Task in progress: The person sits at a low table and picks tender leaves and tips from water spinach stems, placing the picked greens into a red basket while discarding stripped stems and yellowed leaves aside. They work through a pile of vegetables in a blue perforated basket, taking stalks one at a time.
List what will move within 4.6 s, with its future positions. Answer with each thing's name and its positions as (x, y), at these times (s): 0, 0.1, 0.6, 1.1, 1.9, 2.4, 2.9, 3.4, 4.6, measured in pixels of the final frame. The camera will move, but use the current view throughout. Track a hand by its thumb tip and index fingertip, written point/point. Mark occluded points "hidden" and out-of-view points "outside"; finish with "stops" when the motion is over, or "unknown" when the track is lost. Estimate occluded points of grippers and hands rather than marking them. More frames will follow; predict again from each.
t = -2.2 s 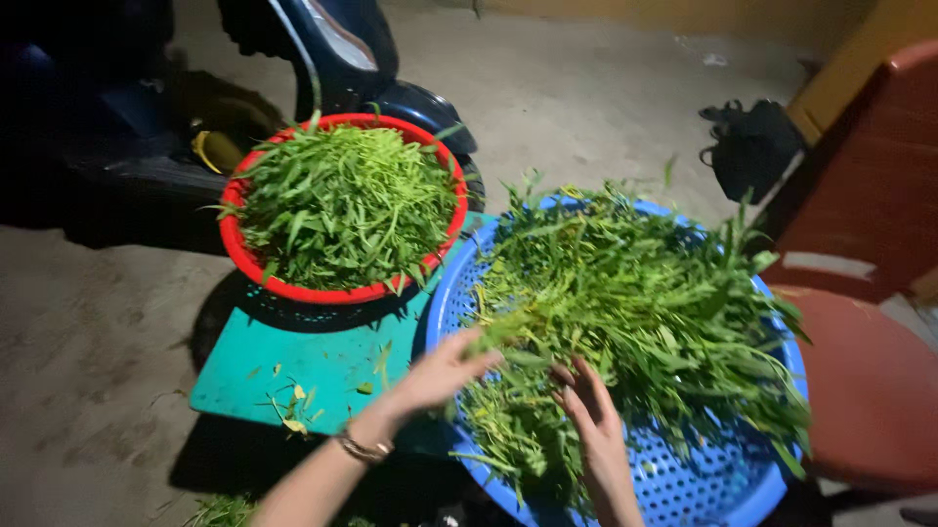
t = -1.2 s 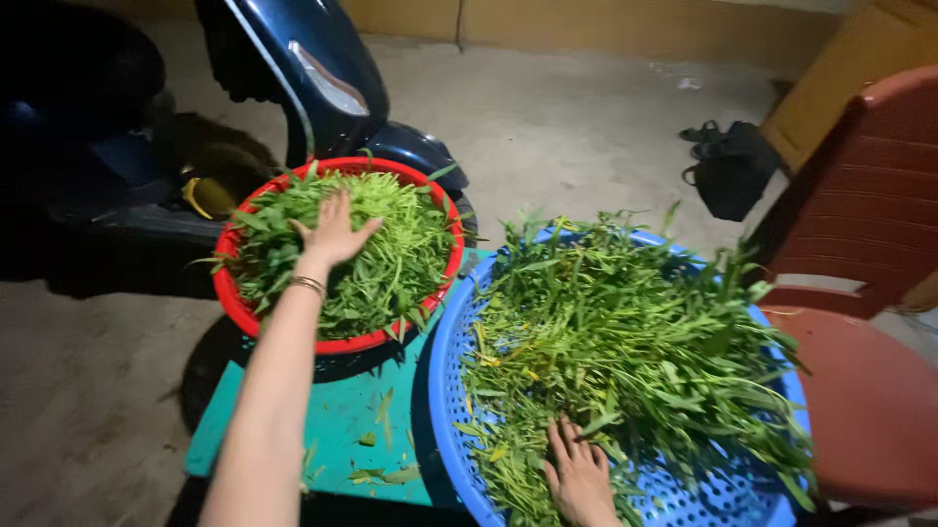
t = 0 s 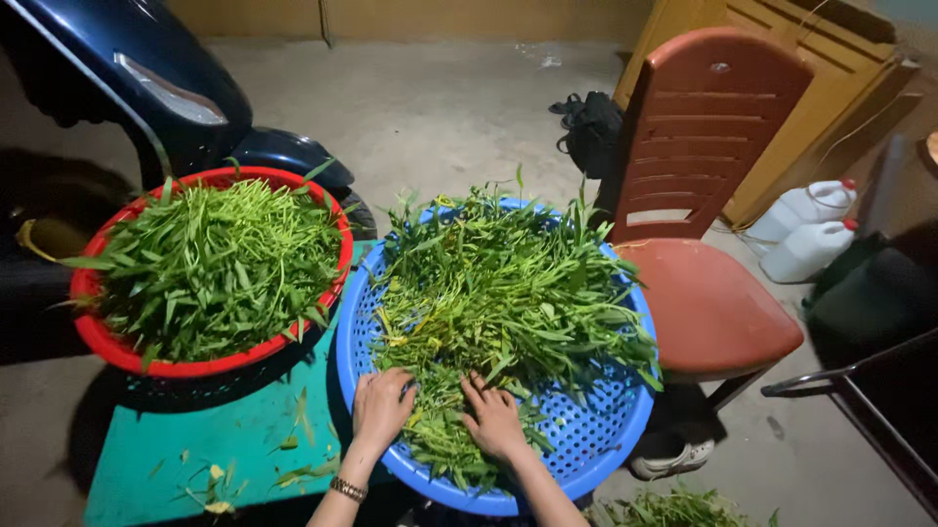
water spinach stalk: hidden hidden hidden hidden (440, 317) (495, 404) (479, 440) hidden hidden
left hand: (419, 384)/(415, 375) (420, 385)/(417, 374) (412, 339)/(411, 318) (390, 380)/(379, 357) (381, 344)/(375, 338) (449, 411)/(447, 403) (452, 452)/(462, 441) (412, 384)/(412, 374) (429, 457)/(420, 439)
right hand: (460, 416)/(460, 371) (460, 419)/(462, 374) (462, 429)/(464, 402) (506, 443)/(505, 427) (497, 453)/(491, 443) (534, 442)/(532, 429) (493, 463)/(493, 445) (532, 439)/(532, 439) (507, 422)/(504, 423)

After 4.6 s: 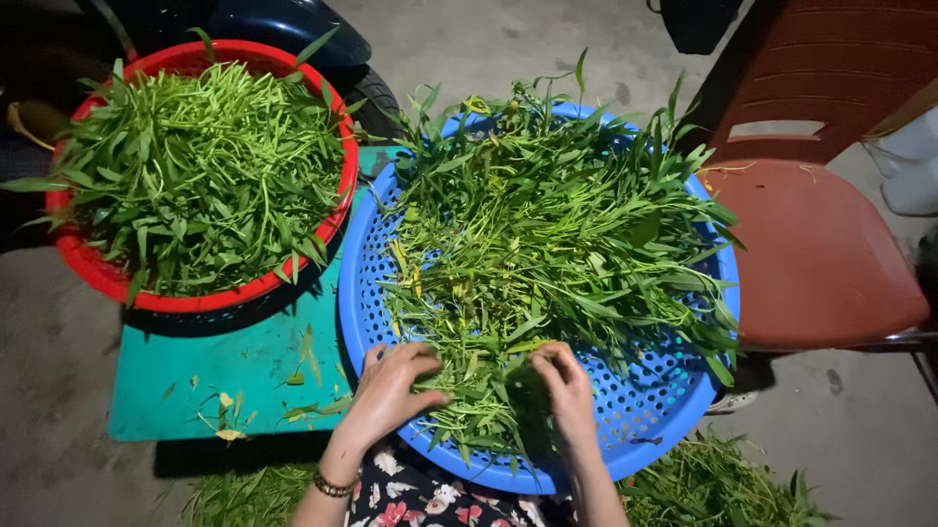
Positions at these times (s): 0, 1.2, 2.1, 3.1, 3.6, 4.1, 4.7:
bunch of water spinach tips: (539, 417) (520, 421) (554, 409) (598, 394) (567, 403) (590, 428) (571, 423)
water spinach stalk: hidden hidden (468, 252) (515, 365) (521, 387) hidden hidden
left hand: (447, 391)/(439, 370) (479, 401)/(475, 397) (420, 301)/(418, 287) (465, 371)/(469, 347) (529, 378)/(525, 367) (434, 325)/(430, 313) (435, 286)/(433, 267)
right hand: (536, 361)/(533, 360) (522, 387)/(522, 376) (577, 359)/(565, 370) (608, 335)/(593, 328) (569, 350)/(560, 349) (619, 357)/(603, 360) (576, 370)/(577, 368)

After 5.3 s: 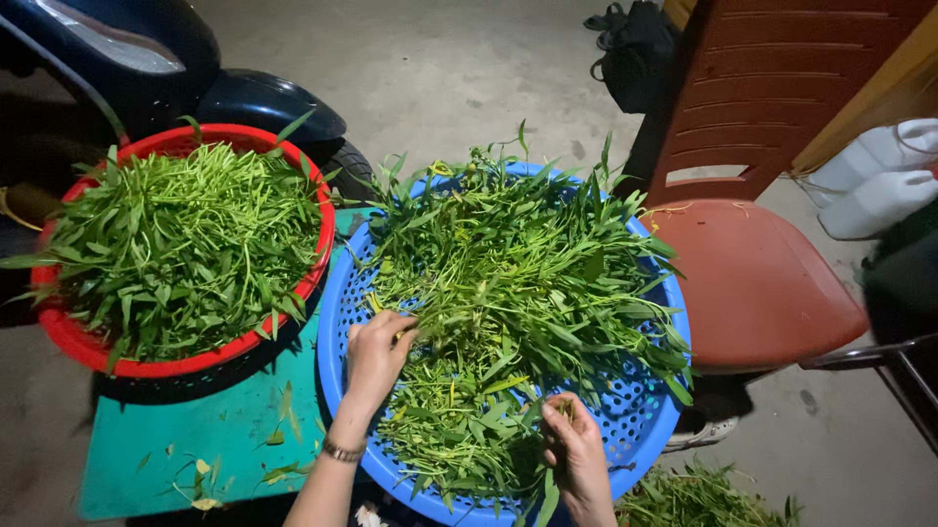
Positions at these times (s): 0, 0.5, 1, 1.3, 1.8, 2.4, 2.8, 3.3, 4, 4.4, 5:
bunch of water spinach tips: (548, 463) (529, 432) (511, 435) (525, 433) (560, 438) (565, 445) (560, 453) (542, 452) (531, 458) (521, 447) (580, 451)
water spinach stalk: (469, 307) (483, 373) (474, 384) (487, 389) hidden hidden hidden hidden hidden hidden hidden
water spinach stalk: hidden hidden hidden hidden hidden hidden hidden (429, 332) (490, 339) (479, 388) (474, 410)
left hand: (417, 334)/(413, 323) (429, 394)/(428, 383) (437, 408)/(440, 398) (452, 417)/(453, 405) (482, 394)/(483, 378) (434, 381)/(430, 379) (408, 311)/(407, 305) (401, 365)/(390, 343) (430, 354)/(425, 345) (464, 395)/(460, 384) (459, 404)/(463, 390)
right hand: (547, 409)/(549, 408) (528, 381)/(522, 353) (500, 401)/(491, 373) (512, 372)/(510, 371) (589, 362)/(575, 360) (600, 380)/(590, 381) (590, 380)/(575, 386) (553, 379)/(540, 379) (520, 394)/(517, 388) (503, 413)/(494, 378) (595, 382)/(580, 380)

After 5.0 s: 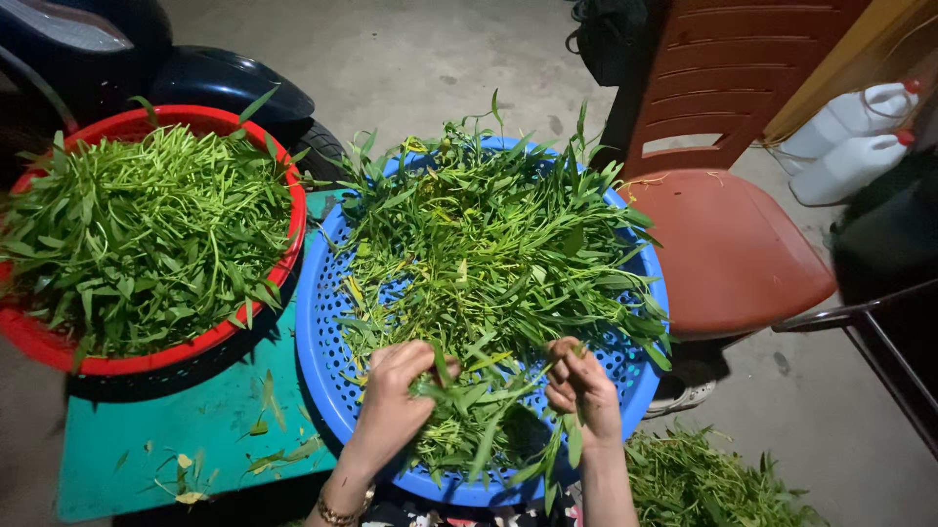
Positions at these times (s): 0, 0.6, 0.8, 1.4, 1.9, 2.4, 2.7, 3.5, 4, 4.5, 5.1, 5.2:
bunch of water spinach tips: (563, 420) (535, 434) (552, 422) (543, 425) (530, 431) (548, 429) (543, 421) (558, 412) (523, 435) (523, 437) (530, 419) (539, 421)
water spinach stalk: (457, 386) (481, 402) hidden hidden hidden hidden hidden hidden hidden hidden hidden hidden
water spinach stalk: hidden hidden hidden hidden hidden (477, 287) (478, 313) (482, 386) (493, 386) (459, 409) hidden hidden
left hand: (442, 382)/(446, 368) (478, 393)/(473, 387) (415, 381)/(414, 353) (393, 331)/(388, 324) (395, 333)/(393, 319) (394, 279)/(387, 272) (394, 324)/(392, 311) (436, 397)/(432, 367) (487, 379)/(483, 372) (477, 392)/(478, 378) (408, 330)/(403, 317) (406, 328)/(398, 316)
right hand: (576, 352)/(561, 352) (540, 373)/(528, 371) (565, 368)/(554, 367) (562, 365)/(548, 371) (545, 373)/(534, 374) (550, 388)/(548, 384) (531, 369)/(525, 360) (570, 347)/(558, 348) (528, 368)/(519, 367) (539, 375)/(532, 383) (540, 373)/(529, 379) (549, 372)/(537, 378)

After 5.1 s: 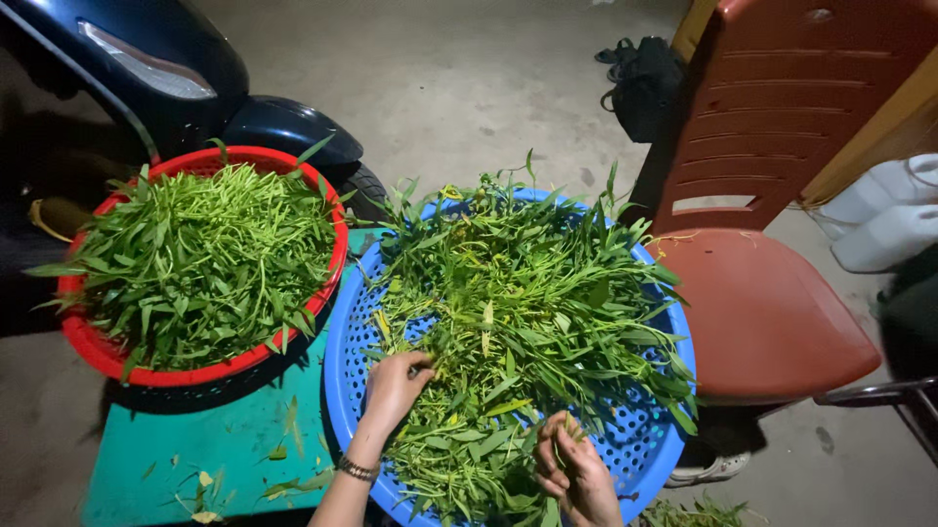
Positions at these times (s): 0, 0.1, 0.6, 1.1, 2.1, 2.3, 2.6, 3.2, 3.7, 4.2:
bunch of water spinach tips: (551, 476) (560, 479) (547, 482) (535, 483) (508, 496) (564, 506) (548, 514) outside outside (517, 506)
water spinach stalk: hidden hidden (450, 363) (426, 423) (464, 453) (479, 452) (516, 467) hidden hidden hidden
water spinach stalk: hidden hidden hidden hidden hidden hidden hidden hidden (484, 437) (494, 458)
left hand: (433, 370)/(429, 357) (432, 368)/(425, 356) (431, 384)/(427, 377) (397, 408)/(387, 384) (462, 471)/(462, 464) (450, 473)/(455, 449) (511, 459)/(516, 453) (445, 456)/(437, 456) (443, 437)/(444, 434) (476, 471)/(475, 464)
right hand: (564, 428)/(553, 433) (573, 428)/(561, 433) (531, 439)/(534, 438) (521, 441)/(521, 440) (505, 469)/(499, 442) (576, 436)/(566, 435) (566, 448)/(553, 445) (587, 464)/(579, 468) (545, 470)/(544, 467) (508, 469)/(507, 450)

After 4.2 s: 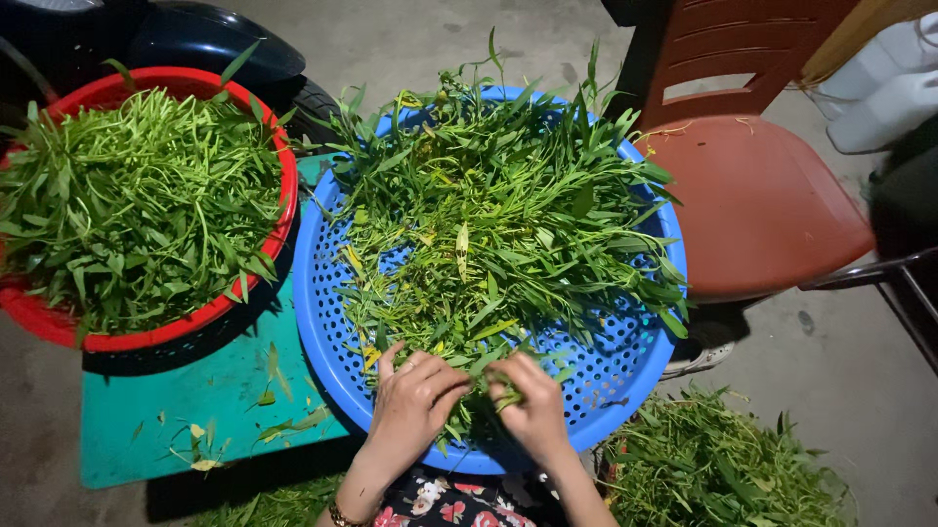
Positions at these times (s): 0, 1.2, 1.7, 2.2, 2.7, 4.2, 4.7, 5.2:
bunch of water spinach tips: (509, 414) (531, 432) (523, 422) (491, 373) (425, 309) (22, 190) (5, 194) (10, 197)
water spinach stalk: (482, 373) (507, 384) (501, 374) hidden hidden hidden hidden hidden
left hand: (465, 388)/(463, 381) (498, 381)/(502, 384) (493, 379)/(491, 380) (455, 352)/(445, 306) (405, 334)/(410, 304) (90, 156)/(76, 157) (56, 148)/(42, 143) (187, 197)/(206, 191)
right hand: (498, 382)/(495, 365) (526, 370)/(521, 367) (524, 368)/(521, 367) (514, 323)/(507, 318) (437, 315)/(434, 281) (465, 325)/(462, 305) (466, 322)/(463, 305) (468, 327)/(465, 312)

